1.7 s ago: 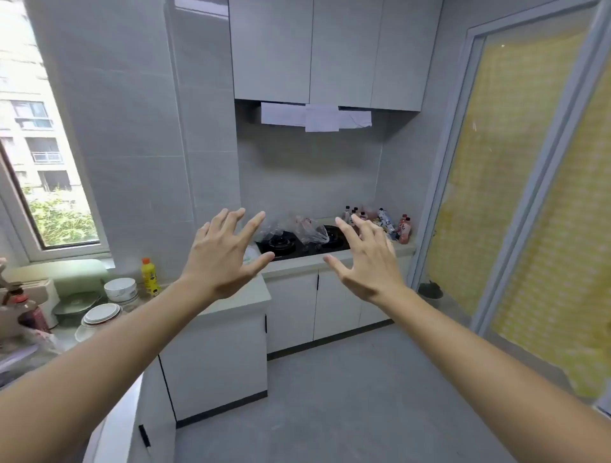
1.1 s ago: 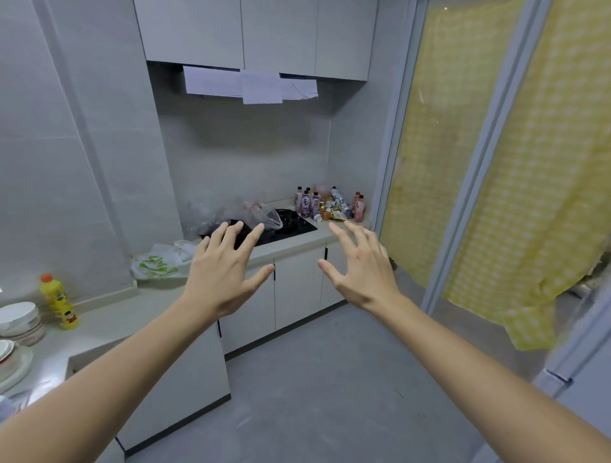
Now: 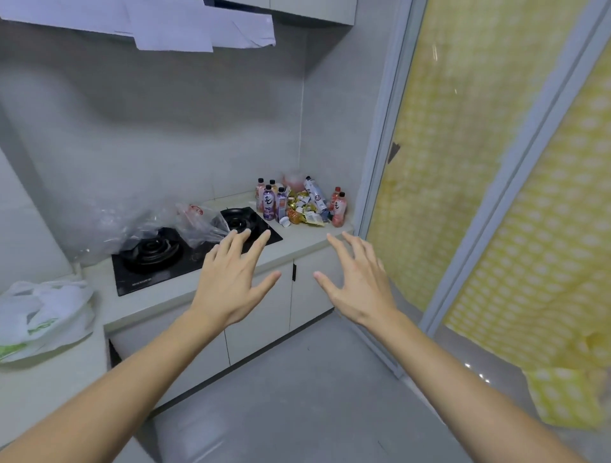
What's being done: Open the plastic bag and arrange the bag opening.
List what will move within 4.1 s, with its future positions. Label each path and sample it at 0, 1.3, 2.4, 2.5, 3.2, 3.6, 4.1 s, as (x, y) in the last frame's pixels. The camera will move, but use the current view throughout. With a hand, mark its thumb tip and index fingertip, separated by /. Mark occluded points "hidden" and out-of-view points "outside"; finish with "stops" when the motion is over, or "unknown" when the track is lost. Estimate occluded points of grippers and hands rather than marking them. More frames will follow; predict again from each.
left hand: (277, 268)/(264, 231) (314, 181)/(304, 170) (274, 179)/(261, 175) (265, 182)/(251, 178) (223, 222)/(209, 222) (221, 227)/(208, 227) (231, 231)/(230, 228)
right hand: (317, 269)/(330, 234) (331, 186)/(333, 174) (289, 178)/(286, 171) (279, 179)/(274, 172) (226, 216)/(223, 215) (223, 219)/(228, 223) (242, 218)/(243, 218)

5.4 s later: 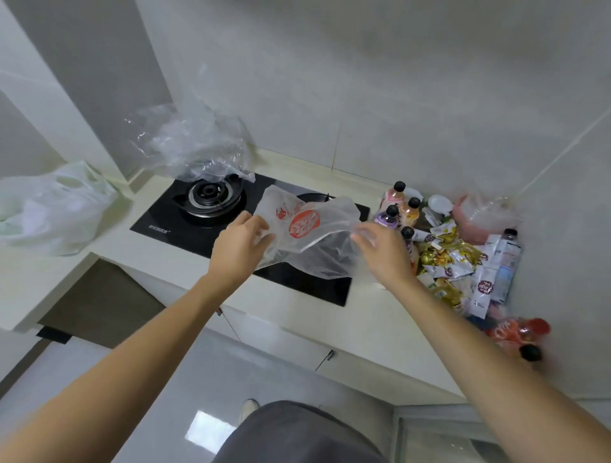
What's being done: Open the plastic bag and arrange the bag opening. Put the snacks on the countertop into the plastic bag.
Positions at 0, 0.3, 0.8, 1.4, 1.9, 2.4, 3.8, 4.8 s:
translucent plastic bag with red print: (307, 234) (300, 223) (306, 235) (323, 234) (324, 246) (319, 262) (294, 263) (301, 273)
left hand: (271, 236)/(264, 232) (258, 211)/(240, 203) (271, 239)/(253, 209) (269, 218)/(266, 215) (261, 218)/(279, 226) (293, 264)/(275, 222) (264, 261)/(276, 253) (277, 283)/(283, 246)
right hand: (354, 234)/(356, 224) (350, 198)/(356, 214) (341, 227)/(357, 218) (377, 200)/(373, 199) (383, 236)/(381, 234) (360, 275)/(367, 219) (323, 274)/(326, 247) (324, 297)/(333, 268)

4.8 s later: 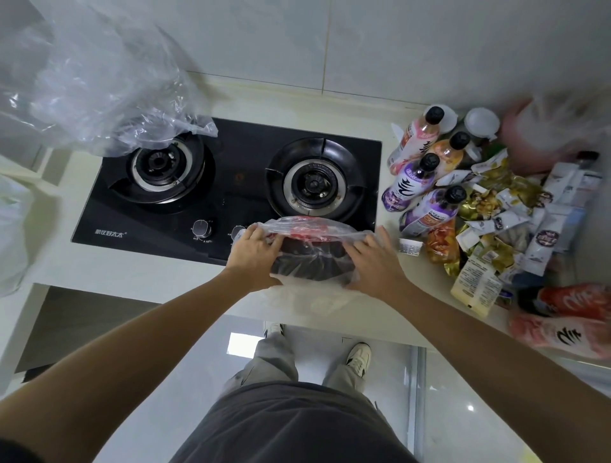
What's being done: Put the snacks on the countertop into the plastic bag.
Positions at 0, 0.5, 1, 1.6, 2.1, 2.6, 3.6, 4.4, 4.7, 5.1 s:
translucent plastic bag with red print: (310, 260) (317, 262) (319, 268) (322, 265) (320, 270) (322, 270) (321, 272) (330, 268) (316, 257) (316, 257)
left hand: (283, 282)/(281, 230) (287, 270)/(286, 261) (282, 292)/(280, 239) (277, 277)/(291, 263) (283, 297)/(289, 249) (285, 298)/(297, 244) (289, 294)/(290, 240) (335, 272)/(335, 250) (411, 284)/(414, 257) (493, 259)/(498, 226)
right hand: (345, 285)/(349, 243) (350, 266)/(356, 266) (354, 301)/(355, 245) (364, 277)/(359, 262) (356, 304)/(357, 251) (358, 310)/(357, 247) (352, 302)/(355, 246) (398, 279)/(396, 257) (459, 292)/(461, 268) (492, 273)/(511, 242)

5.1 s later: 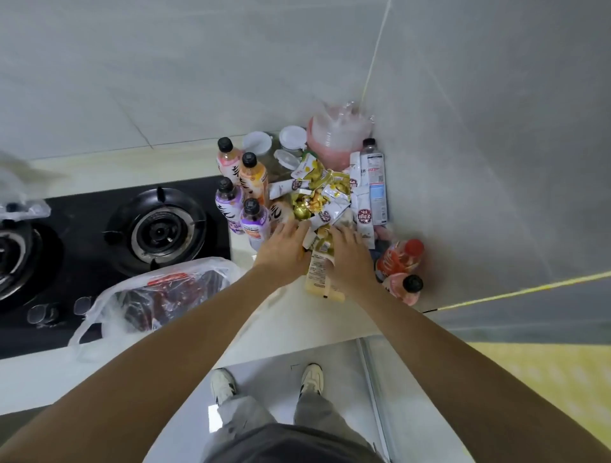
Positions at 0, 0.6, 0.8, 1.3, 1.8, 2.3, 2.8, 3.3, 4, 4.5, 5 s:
white snack sachet with round logo: (325, 217) (328, 211) (319, 211) (255, 279) (157, 306) (166, 297) (157, 311) stops
gold foil snack packet: (325, 239) (332, 240) (331, 239) (290, 272) (195, 297) (198, 294) (189, 295) stops
gold and white snack packets: (308, 203) (308, 203) (308, 203) (308, 203) (308, 203) (308, 203) (308, 203) (325, 208) (331, 212) (324, 232) (224, 312)
long white snack sachet with round logo: (364, 216) (364, 216) (364, 216) (364, 216) (364, 216) (364, 216) (364, 216) (357, 196) (345, 209) (343, 211) (265, 289)
left hand: (311, 250)/(308, 220) (325, 229)/(312, 214) (306, 230)/(303, 219) (243, 306)/(240, 292) (140, 333)/(137, 323) (148, 320)/(150, 302) (235, 282)/(241, 263) (322, 219)/(321, 195) (335, 235)/(325, 196) (327, 250)/(317, 217) (221, 339)/(210, 302)
right hand: (326, 261)/(332, 230) (327, 250)/(339, 229) (324, 250)/(337, 231) (279, 289)/(295, 263) (178, 320)/(193, 291) (177, 308)/(191, 285) (274, 259)/(287, 246) (349, 212)/(367, 186) (346, 217)/(352, 204) (343, 217)/(345, 213) (257, 290)/(257, 285)

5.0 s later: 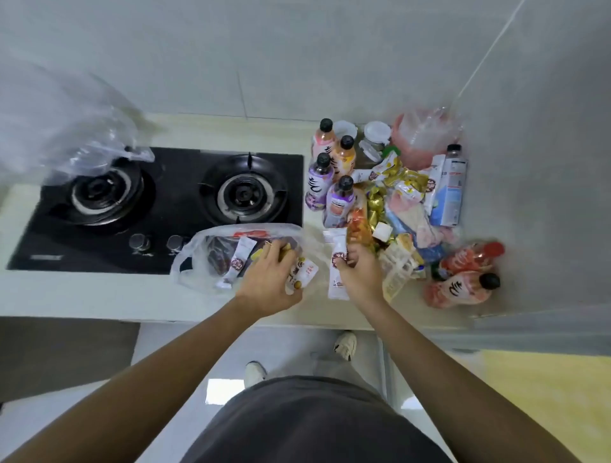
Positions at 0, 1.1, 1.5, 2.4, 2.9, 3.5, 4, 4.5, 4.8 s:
gold and white snack packets: (301, 272) (235, 244) stops
long white snack sachet with round logo: (337, 262) (266, 255) (266, 255) (266, 255) (266, 255) hidden hidden hidden hidden
small white snack packet: (382, 231) (382, 231) (382, 231) (384, 242) (345, 254) (242, 258) (234, 258) stops
pale yellow snack pouch: (398, 265) (398, 265) (386, 275) (389, 269) (376, 271) (280, 282) (264, 259) (271, 256) (271, 256)
left hand: (302, 292)/(295, 259) (320, 256)/(324, 237) (376, 246)/(377, 229) (383, 251)/(388, 234) (352, 265)/(352, 240) (247, 276)/(233, 256) (234, 267)/(230, 247) (261, 261)/(260, 239) (310, 255)/(311, 236)
right hand: (335, 258)/(339, 253) (353, 249)/(352, 241) (394, 243)/(402, 234) (391, 256)/(411, 247) (378, 254)/(392, 243) (274, 262)/(284, 247) (276, 241)/(285, 225) (297, 243)/(300, 231) (350, 249)/(354, 241)

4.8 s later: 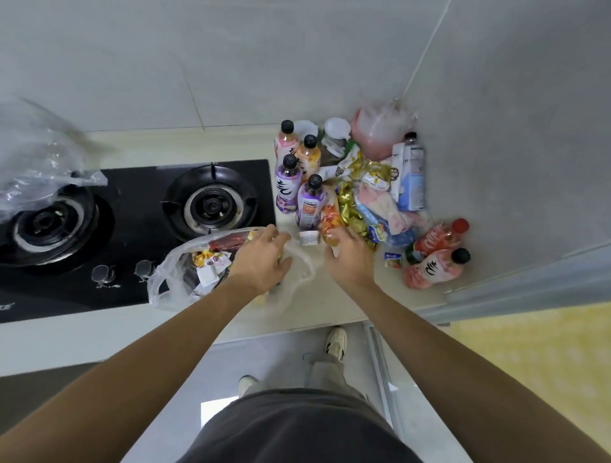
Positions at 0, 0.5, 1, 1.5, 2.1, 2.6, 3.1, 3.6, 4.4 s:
gold foil snack packet: (352, 218) (352, 218) (360, 229) (350, 237) (222, 265) (224, 265) (226, 280) (229, 270) (222, 288)
gold foil snack packet: (364, 236) (358, 244) (355, 248) (369, 247) (252, 256) (246, 253) (249, 261) (253, 259) (259, 259)
left hand: (289, 258)/(287, 239) (352, 230)/(355, 212) (357, 232)/(364, 219) (347, 246)/(350, 226) (222, 277)/(215, 259) (215, 277)/(217, 261) (226, 287)/(222, 275) (230, 276)/(226, 262) (326, 246)/(320, 230)
right hand: (328, 247)/(330, 238) (361, 249)/(365, 242) (359, 262)/(366, 242) (365, 261)/(378, 241) (253, 275)/(264, 253) (246, 271)/(256, 254) (249, 278)/(257, 257) (253, 272)/(262, 248) (357, 252)/(365, 240)

